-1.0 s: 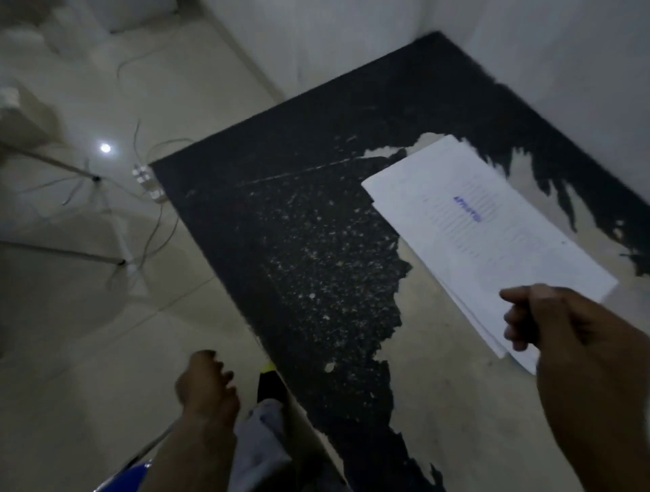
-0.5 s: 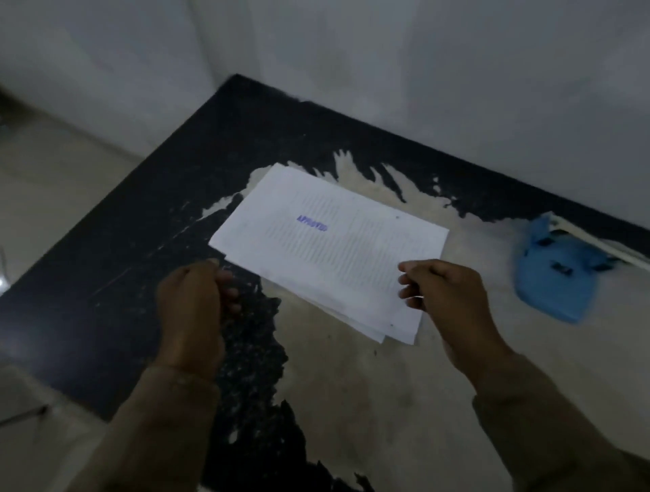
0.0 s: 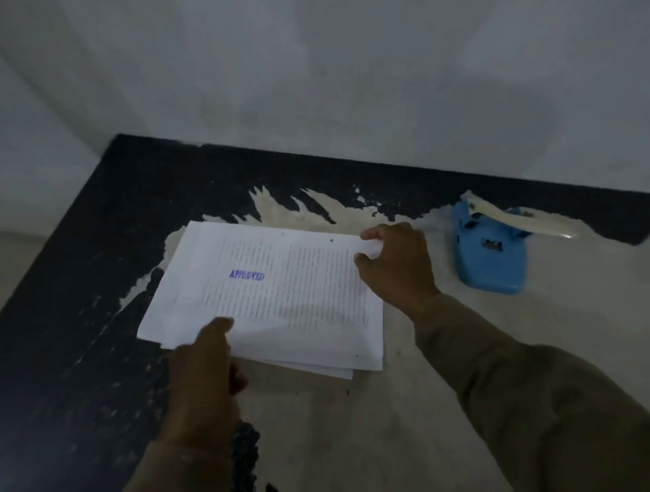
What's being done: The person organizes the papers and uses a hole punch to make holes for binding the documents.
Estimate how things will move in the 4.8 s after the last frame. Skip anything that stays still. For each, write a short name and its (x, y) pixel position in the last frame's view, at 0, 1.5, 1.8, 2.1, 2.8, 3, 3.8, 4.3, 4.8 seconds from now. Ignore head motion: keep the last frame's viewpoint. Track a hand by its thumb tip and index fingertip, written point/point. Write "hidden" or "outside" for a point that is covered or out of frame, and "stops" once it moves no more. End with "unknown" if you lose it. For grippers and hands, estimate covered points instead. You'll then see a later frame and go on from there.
stack of stamped white papers: (272, 296) (321, 200) (369, 175) (371, 190) (353, 268) (346, 271) (338, 263) (336, 264) (342, 262)
blue hole punch with cream lever: (494, 244) (494, 244) (494, 244) (494, 244) (494, 244) (494, 244) (496, 242) (497, 264) (479, 263)
left hand: (230, 314)/(228, 320) (271, 238)/(275, 214) (304, 227)/(308, 200) (312, 241)/(309, 220) (298, 271)/(303, 288) (286, 279)/(291, 293) (281, 267)/(285, 266) (282, 268)/(284, 267) (285, 263)/(287, 261)
right hand: (355, 254)/(363, 234) (380, 275)/(379, 254) (415, 236)/(427, 198) (420, 238)/(429, 204) (398, 277)/(385, 273) (395, 279)/(394, 279) (531, 232)/(517, 211) (500, 222)/(514, 243) (483, 213)/(502, 249)

